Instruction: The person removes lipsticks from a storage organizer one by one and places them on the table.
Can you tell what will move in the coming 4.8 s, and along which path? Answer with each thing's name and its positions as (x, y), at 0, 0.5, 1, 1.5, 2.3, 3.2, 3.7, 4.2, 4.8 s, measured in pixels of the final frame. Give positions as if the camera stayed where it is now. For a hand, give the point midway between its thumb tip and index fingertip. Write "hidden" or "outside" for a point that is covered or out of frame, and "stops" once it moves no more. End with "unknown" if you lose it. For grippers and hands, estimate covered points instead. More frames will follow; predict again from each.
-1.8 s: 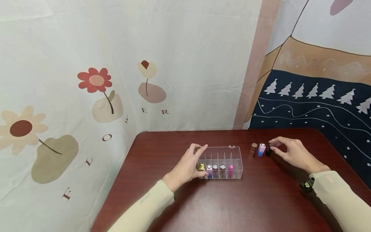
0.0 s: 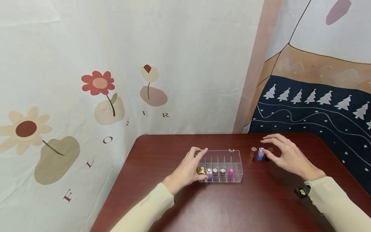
pink lipstick: (231, 175) (231, 175) (231, 175) (231, 175) (231, 175) (230, 174) (231, 173) (231, 170) (235, 166)
right hand: (258, 149) (247, 153) (237, 160) (229, 167) (225, 173) (224, 173) (225, 172) (226, 166) (231, 163)

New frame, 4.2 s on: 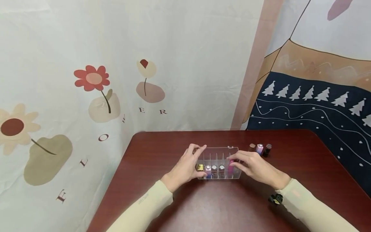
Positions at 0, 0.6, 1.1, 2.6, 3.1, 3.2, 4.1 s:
pink lipstick: (231, 168) (235, 164) (236, 161) (249, 150) (255, 147) (255, 147) (272, 139)
right hand: (226, 164) (231, 161) (233, 157) (247, 148) (252, 144) (253, 144) (271, 136)

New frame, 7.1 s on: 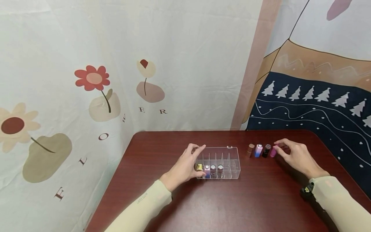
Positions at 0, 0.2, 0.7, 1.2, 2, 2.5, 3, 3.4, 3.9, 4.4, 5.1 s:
right hand: (270, 147) (272, 145) (269, 142) (261, 142) (237, 149) (224, 158) (217, 166) (213, 170) (213, 170) (213, 170) (213, 167)

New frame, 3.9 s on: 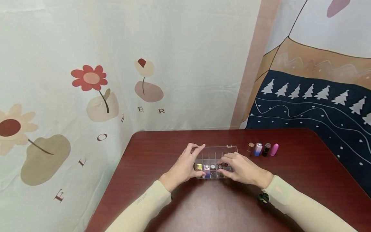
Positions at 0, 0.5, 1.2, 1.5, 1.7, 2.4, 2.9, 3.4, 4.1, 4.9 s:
clear brown lipstick with silver top: (220, 169) (221, 169) (221, 167) (222, 165) (223, 165) (224, 163) (226, 161) (233, 156) (241, 151) (252, 152)
right hand: (213, 170) (213, 170) (213, 167) (215, 164) (216, 163) (219, 161) (223, 158) (230, 153) (240, 148) (251, 149)

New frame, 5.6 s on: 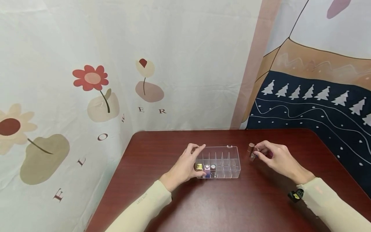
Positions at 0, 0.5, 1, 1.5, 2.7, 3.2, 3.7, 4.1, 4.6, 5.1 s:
right hand: (251, 153) (248, 155) (248, 156) (248, 157) (250, 154) (249, 152) (236, 154) (223, 157) (210, 165) (207, 168)

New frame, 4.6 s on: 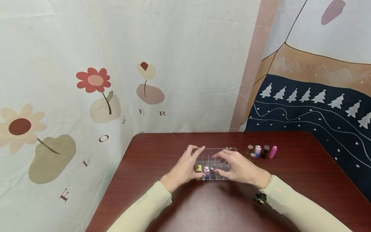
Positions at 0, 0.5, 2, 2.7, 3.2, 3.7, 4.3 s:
clear brown lipstick with silver top: (213, 171) (213, 171) (213, 170) (214, 168) (214, 167) (216, 165) (222, 162)
right hand: (210, 166) (206, 169) (206, 168) (207, 167) (208, 165) (212, 163) (217, 160)

